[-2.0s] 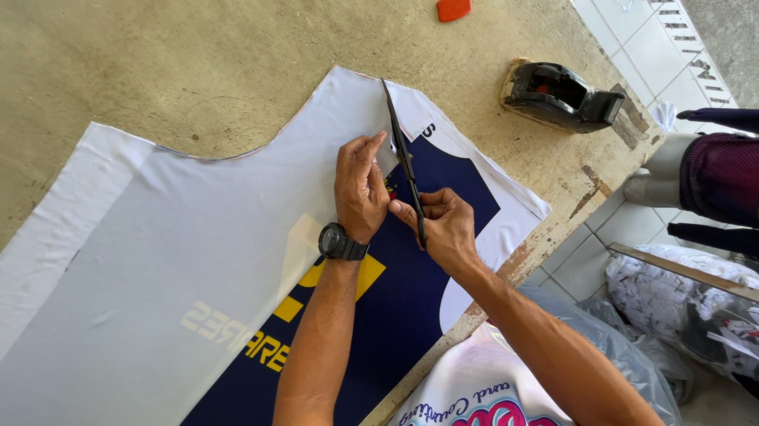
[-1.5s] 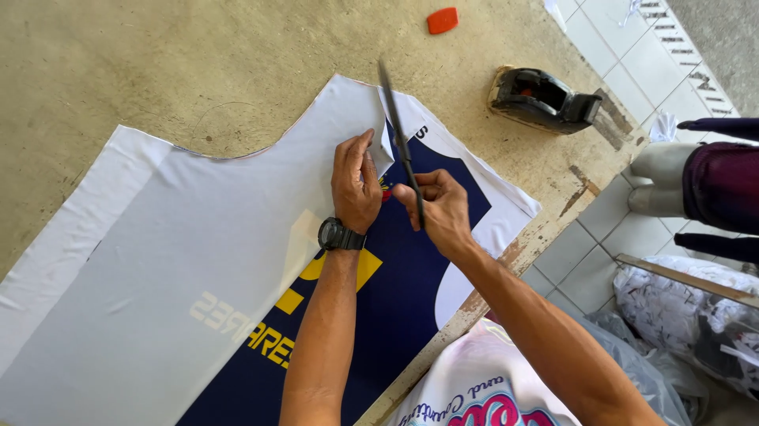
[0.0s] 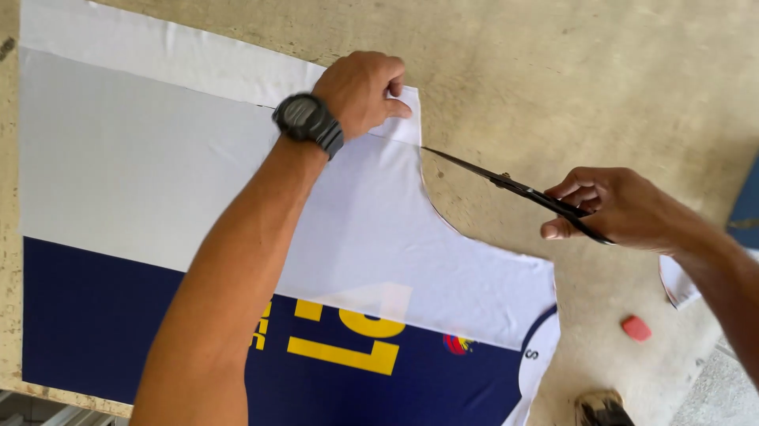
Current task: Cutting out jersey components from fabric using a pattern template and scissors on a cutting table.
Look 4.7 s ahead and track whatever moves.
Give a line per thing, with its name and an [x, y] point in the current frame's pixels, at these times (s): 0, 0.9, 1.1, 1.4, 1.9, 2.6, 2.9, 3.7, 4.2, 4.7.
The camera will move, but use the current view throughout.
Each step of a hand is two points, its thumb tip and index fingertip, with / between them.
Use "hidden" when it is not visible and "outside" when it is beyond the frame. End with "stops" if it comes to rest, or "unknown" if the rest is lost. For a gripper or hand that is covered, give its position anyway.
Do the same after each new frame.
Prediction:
black tailor's scissors: [522, 191] [475, 173] [463, 167] [476, 172] [498, 179] [468, 168] [439, 160] [388, 138] [361, 128] [335, 127]
left hand: [402, 112]/[387, 98] [409, 128]/[391, 96] [411, 131]/[391, 95] [479, 120]/[448, 74] [523, 144]/[480, 51] [492, 118]/[430, 32] [467, 113]/[401, 30] [412, 83]/[342, 16] [385, 77]/[307, 6] [364, 73]/outside
right hand: [543, 235]/[546, 209] [508, 210]/[508, 192] [494, 206]/[491, 180] [490, 206]/[498, 184] [485, 200]/[485, 180] [447, 188]/[451, 166] [433, 187]/[442, 168] [383, 167]/[394, 147] [357, 163]/[369, 140] [335, 158]/[347, 136]

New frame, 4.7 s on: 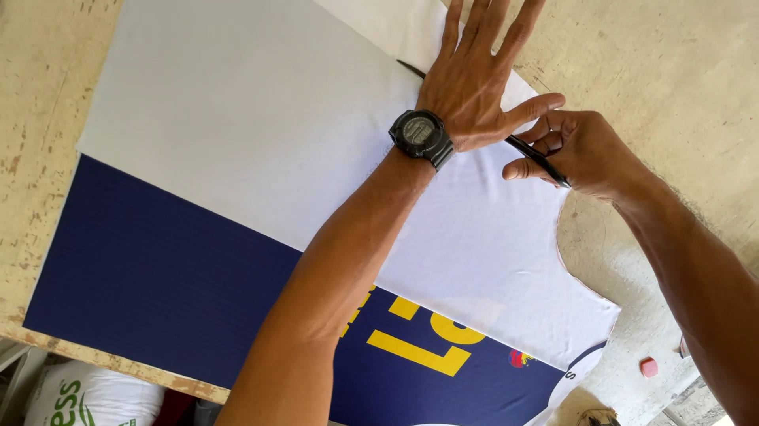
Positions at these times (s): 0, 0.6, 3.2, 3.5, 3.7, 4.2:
black tailor's scissors: [516, 143] [477, 121] outside outside outside outside
left hand: [570, 101]/outside [538, 63]/outside unknown
right hand: [507, 175]/[519, 155] [461, 148]/[481, 132] [320, 28]/[354, 5] [314, 23]/outside [298, 5]/outside [329, 23]/outside

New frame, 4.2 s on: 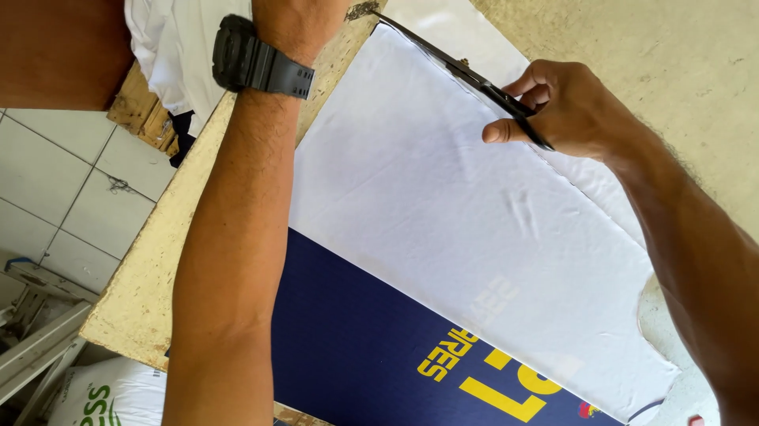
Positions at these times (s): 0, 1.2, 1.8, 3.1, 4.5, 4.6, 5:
black tailor's scissors: [465, 75] outside outside [687, 344] [721, 360] stops
navy number 7 jersey panel with white reverse: [463, 225] [463, 225] [463, 225] [463, 225] [541, 274] [555, 286] [529, 295]
long white fabric strip: [522, 83] [580, 169] [693, 282] hidden hidden hidden hidden
left hand: [421, 145]/[382, 103] [580, 157]/[532, 77] [645, 221]/[670, 216] outside [387, 43]/[393, 48] [391, 92]/[395, 94] [298, 274]/[307, 273]
right hand: [485, 137]/[510, 100] outside outside [658, 345]/[661, 343] unknown

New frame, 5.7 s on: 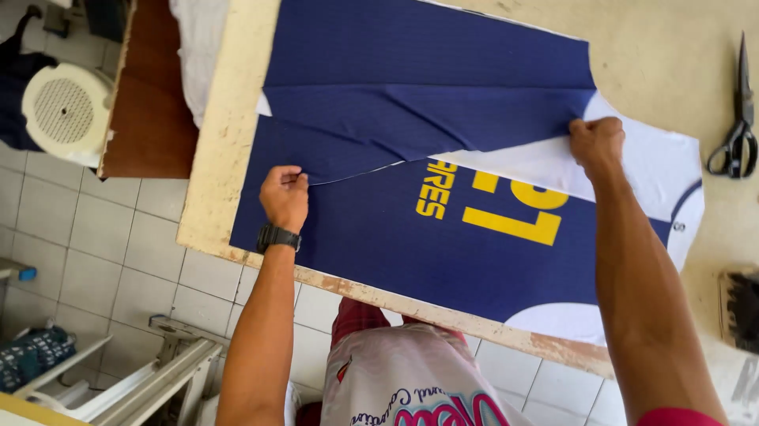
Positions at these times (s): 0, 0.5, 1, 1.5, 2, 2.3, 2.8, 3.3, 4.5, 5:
navy number 7 jersey panel with white reverse: [457, 106] [438, 151] [436, 190] [440, 188] [440, 186] [441, 186] [433, 167] [439, 171] [445, 179] [473, 174]
left hand: [303, 176]/[299, 171] [237, 163]/[228, 158] [237, 226]/[228, 219] [241, 237]/[231, 227] [241, 236]/[228, 228] [238, 236]/[228, 226] [254, 239]/[247, 225] [341, 259]/[326, 241] [475, 291]/[476, 267] [470, 290]/[471, 267]
right hand: [579, 128]/[580, 144] [563, 240]/[570, 243] [496, 313]/[503, 317] [506, 322]/[513, 318] [497, 315]/[508, 319] [497, 323]/[508, 321] [533, 311]/[538, 319] [634, 255]/[630, 271] [639, 211]/[632, 197] [680, 193]/[682, 170]

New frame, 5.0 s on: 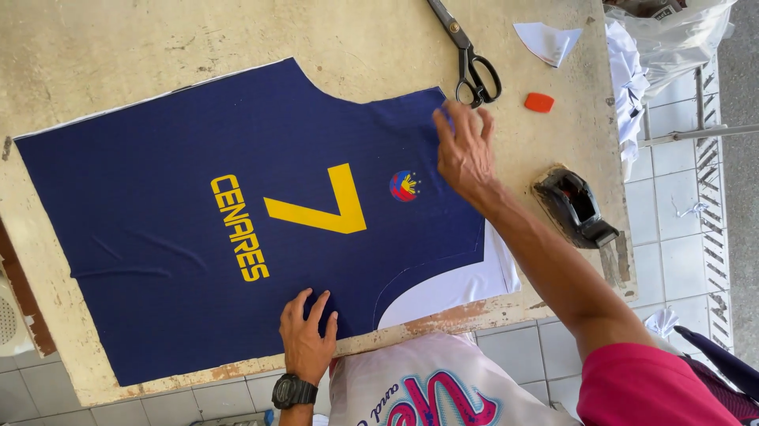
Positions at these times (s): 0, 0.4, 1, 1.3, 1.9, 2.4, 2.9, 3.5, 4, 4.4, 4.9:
black tailor's scissors: [464, 47] [464, 47] [470, 42] [506, 134] [607, 322] [717, 238] [619, 214] [541, 210] [542, 213] [528, 210] [499, 213]
navy number 7 jersey panel with white reverse: [261, 225] [262, 225] [408, 294] stops
black tape dispenser: [574, 207] [574, 207] [574, 207] [574, 207] [574, 207] [565, 180] [575, 132] stops
left hand: [334, 314]/[327, 293] [335, 314]/[328, 292] [352, 332]/[344, 313] [383, 325]/[384, 305] [486, 304]/[504, 286] [541, 175]/[569, 155] [515, 262]/[510, 240] [506, 266]/[481, 269] [506, 265]/[475, 271] stops
right hand: [452, 135]/[434, 118] [445, 122]/[432, 120] [469, 86]/[485, 58] [502, 193]/[500, 185] [592, 379]/[614, 358] [751, 307]/[757, 273] [682, 273]/[669, 233] [592, 245]/[577, 226] [583, 250]/[577, 231] [568, 249]/[565, 229] [533, 256]/[531, 237]

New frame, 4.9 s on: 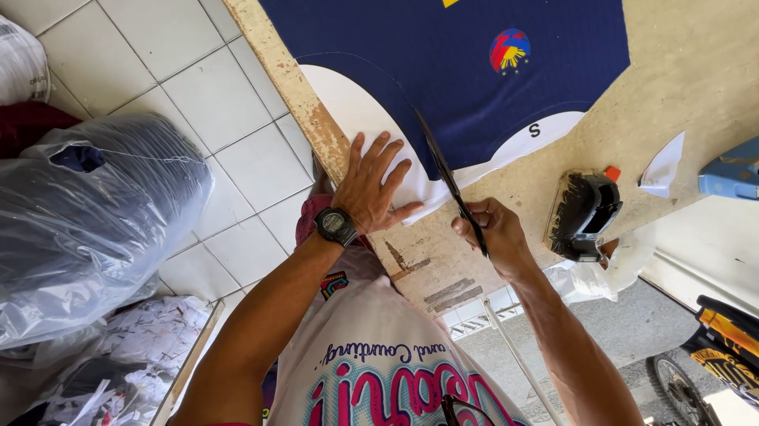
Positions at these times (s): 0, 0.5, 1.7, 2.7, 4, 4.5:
black tailor's scissors: [449, 180] [438, 149] [435, 90] [413, 56] [597, 311] [542, 406]
white and navy armhole scrap: [374, 118] [374, 118] [374, 118] [374, 118] [379, 172] [603, 332]
left hand: [425, 200]/[410, 162] [426, 201]/[410, 164] [428, 195]/[412, 160] [430, 201]/[410, 164] [372, 184]/[375, 164] [538, 326]/[539, 291]
right hand: [452, 219]/[463, 213] [448, 193]/[462, 188] [467, 130]/[472, 112] [460, 81]/[451, 59] [585, 358]/[590, 330] [513, 423]/[511, 417]

